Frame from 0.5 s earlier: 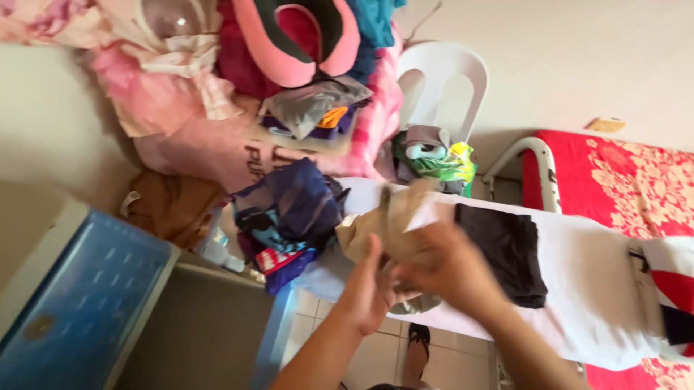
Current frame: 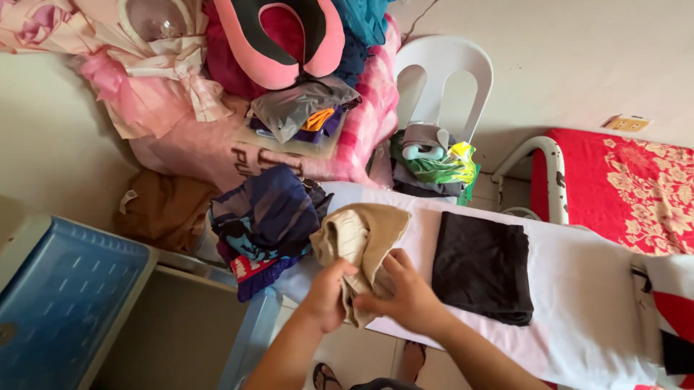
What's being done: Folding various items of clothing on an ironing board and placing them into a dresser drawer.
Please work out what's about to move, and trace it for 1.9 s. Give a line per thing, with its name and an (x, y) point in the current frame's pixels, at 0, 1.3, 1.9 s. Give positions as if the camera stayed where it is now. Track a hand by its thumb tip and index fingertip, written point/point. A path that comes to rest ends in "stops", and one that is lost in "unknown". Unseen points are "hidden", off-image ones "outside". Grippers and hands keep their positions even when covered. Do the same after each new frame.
beige shorts: (360, 251) (356, 266) (352, 267)
left hand: (353, 266)/(372, 257) (294, 285)/(280, 265) (280, 272)/(285, 256)
right hand: (361, 300)/(371, 251) (400, 267)/(405, 235) (298, 315)/(293, 294)

